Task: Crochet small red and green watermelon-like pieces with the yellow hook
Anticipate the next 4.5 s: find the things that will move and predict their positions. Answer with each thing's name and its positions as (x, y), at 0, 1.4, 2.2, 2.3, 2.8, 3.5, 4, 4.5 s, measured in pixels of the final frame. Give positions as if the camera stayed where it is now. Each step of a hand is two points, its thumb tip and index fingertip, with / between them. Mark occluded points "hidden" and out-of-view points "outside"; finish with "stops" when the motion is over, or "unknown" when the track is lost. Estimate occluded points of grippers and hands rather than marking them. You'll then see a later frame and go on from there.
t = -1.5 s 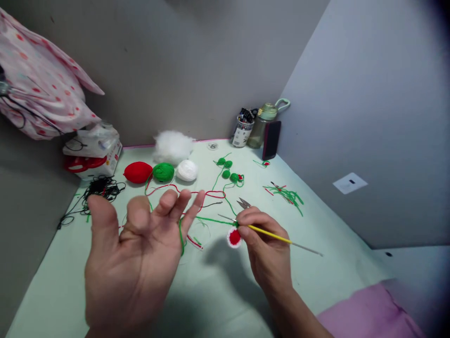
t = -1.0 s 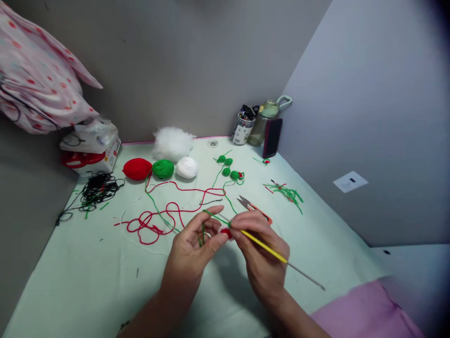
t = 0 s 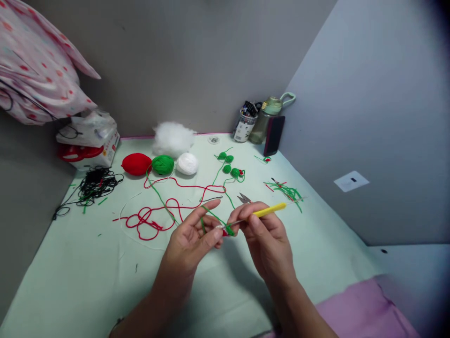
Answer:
yellow-handled crochet hook: (264, 212) (272, 214) (270, 229) (269, 234) (263, 231) (277, 234) (266, 229) (269, 222)
right hand: (250, 214)/(242, 219) (254, 218)/(242, 225) (242, 224)/(231, 227) (235, 226)/(223, 225) (237, 224)/(229, 225) (245, 232)/(230, 233) (242, 224)/(230, 226) (243, 221)/(233, 222)

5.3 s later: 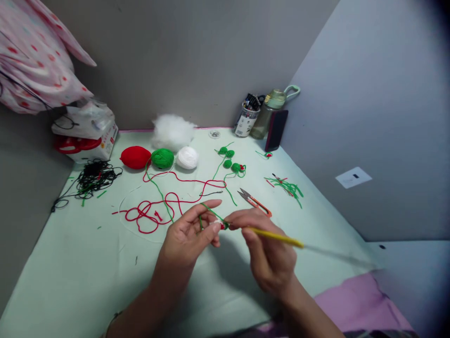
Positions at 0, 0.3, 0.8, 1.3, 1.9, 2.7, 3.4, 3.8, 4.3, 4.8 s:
yellow-handled crochet hook: (276, 238) (278, 237) (262, 245) (265, 209) (272, 244) (263, 217) (275, 237) (242, 263) (264, 217) (263, 211)
right hand: (242, 228)/(226, 227) (242, 226)/(228, 221) (236, 225)/(224, 219) (247, 209)/(236, 214) (238, 227)/(225, 223) (237, 213)/(228, 215) (240, 225)/(226, 222) (228, 229)/(214, 222) (235, 217)/(224, 217) (245, 211)/(235, 217)

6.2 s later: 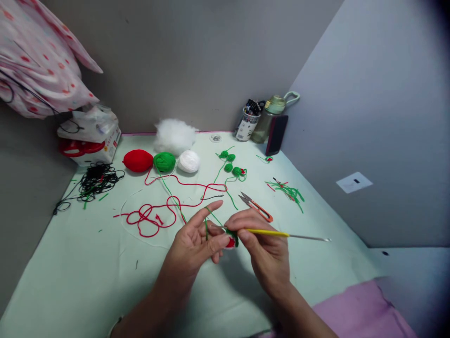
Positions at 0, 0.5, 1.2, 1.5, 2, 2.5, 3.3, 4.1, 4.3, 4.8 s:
yellow-handled crochet hook: (269, 233) (270, 216) (276, 228) (254, 259) (267, 219) (247, 279) (278, 229) (275, 222) stops
red, white and green crochet piece: (231, 240) (222, 232) (216, 229) (214, 230) (223, 231) (215, 232) (211, 228) (218, 232) stops
left hand: (231, 232)/(221, 203) (223, 225)/(219, 207) (218, 222)/(216, 205) (221, 225)/(215, 206) (224, 224)/(221, 210) (220, 225)/(214, 205) (217, 220)/(216, 206) (219, 222)/(216, 220) stops
right hand: (239, 229)/(230, 230) (253, 217)/(239, 223) (248, 226)/(233, 226) (225, 235)/(211, 229) (241, 218)/(231, 221) (227, 244)/(210, 238) (245, 226)/(234, 224) (249, 221)/(239, 224) stops

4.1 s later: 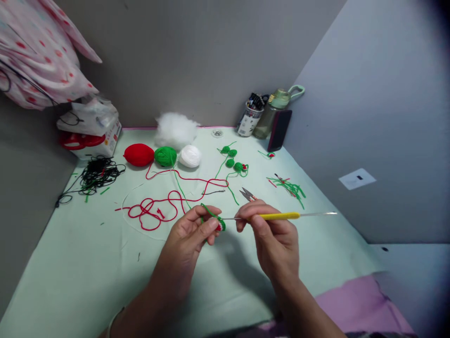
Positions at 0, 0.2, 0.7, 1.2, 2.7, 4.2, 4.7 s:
yellow-handled crochet hook: (278, 216) (279, 218) (280, 217) (281, 219) (284, 220) (283, 230) (278, 222)
red, white and green crochet piece: (220, 225) (221, 226) (220, 226) (221, 226) (219, 229) (222, 236) (232, 239)
left hand: (222, 216)/(219, 214) (224, 217)/(219, 215) (224, 216)/(218, 215) (223, 218)/(219, 214) (227, 223)/(217, 194) (225, 227)/(223, 230) (235, 233)/(228, 221)
right hand: (253, 215)/(242, 217) (252, 216)/(242, 218) (254, 217)/(243, 219) (253, 217)/(241, 222) (258, 222)/(247, 227) (251, 229)/(241, 235) (253, 222)/(244, 225)

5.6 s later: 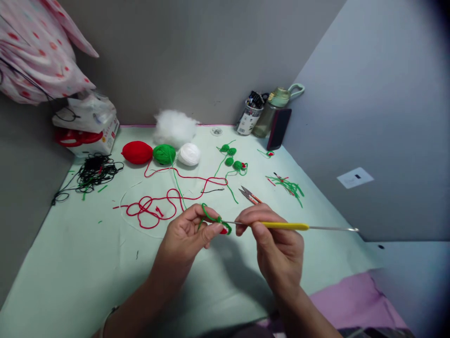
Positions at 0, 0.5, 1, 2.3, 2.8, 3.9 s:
yellow-handled crochet hook: (283, 225) (282, 225) (283, 224) (284, 247) (288, 223) (285, 224)
left hand: (223, 221)/(216, 222) (223, 225)/(218, 225) (222, 221)/(221, 223) (232, 223)/(227, 208) (223, 220)/(220, 218) (223, 219)/(219, 218)

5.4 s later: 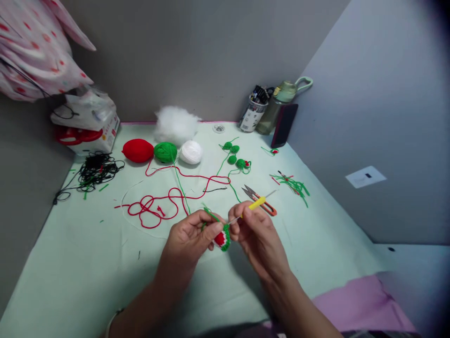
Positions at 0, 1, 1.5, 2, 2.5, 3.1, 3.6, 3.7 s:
yellow-handled crochet hook: (255, 205) (272, 213) (270, 208) (287, 207) (277, 225) (276, 200) (281, 193) (289, 207)
red, white and green crochet piece: (221, 238) (248, 231) (240, 227) (254, 215) (236, 216) (225, 209) (220, 212) (219, 210)
green working yarn strand: (210, 212) (207, 205) (204, 213) (211, 192) (220, 196) (212, 190) stops
left hand: (227, 221)/(222, 227) (170, 189)/(171, 184) (182, 177)/(166, 205) unknown
right hand: (242, 207)/(236, 217) (250, 218)/(251, 219) (242, 213)/(244, 214) (259, 201)/(257, 203) (247, 212)/(237, 210) (255, 198)/(239, 200) (262, 193)/(244, 204) (259, 204)/(239, 210)

